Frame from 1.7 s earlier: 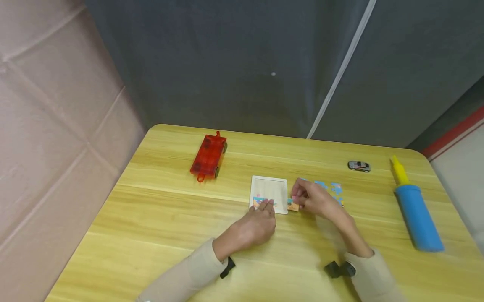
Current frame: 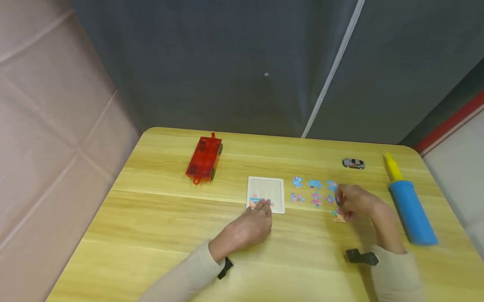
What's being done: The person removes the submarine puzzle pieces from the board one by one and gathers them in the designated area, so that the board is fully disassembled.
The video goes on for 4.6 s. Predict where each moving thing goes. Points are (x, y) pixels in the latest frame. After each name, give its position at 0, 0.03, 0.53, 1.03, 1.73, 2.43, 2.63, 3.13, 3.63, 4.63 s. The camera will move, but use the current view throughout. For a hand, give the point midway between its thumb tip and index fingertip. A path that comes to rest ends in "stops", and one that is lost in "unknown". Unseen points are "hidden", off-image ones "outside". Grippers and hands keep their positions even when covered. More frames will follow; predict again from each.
blue puzzle piece with orange edge: (265, 201) (265, 201) (265, 201) (265, 201) (263, 203) (263, 202) (269, 202) (282, 207) (316, 208) (318, 212)
left hand: (269, 216) (269, 216) (269, 217) (267, 216) (259, 212) (252, 219) stops
right hand: (343, 208) (343, 208) (346, 213) (316, 204) (267, 204) (268, 202) (275, 201) (289, 205) (322, 207) (326, 209)

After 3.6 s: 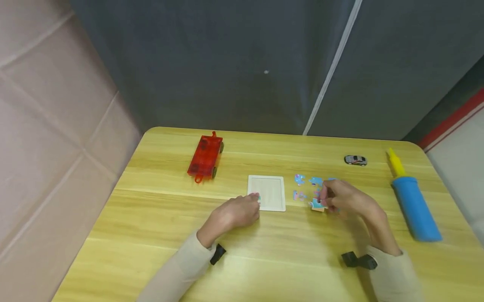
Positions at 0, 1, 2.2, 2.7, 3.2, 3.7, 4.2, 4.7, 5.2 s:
orange puzzle piece with blue stripe: (254, 199) (254, 199) (254, 199) (254, 199) (254, 197) (258, 199) (274, 201) (298, 207) (297, 209)
left hand: (255, 216) (252, 217) (250, 195) stops

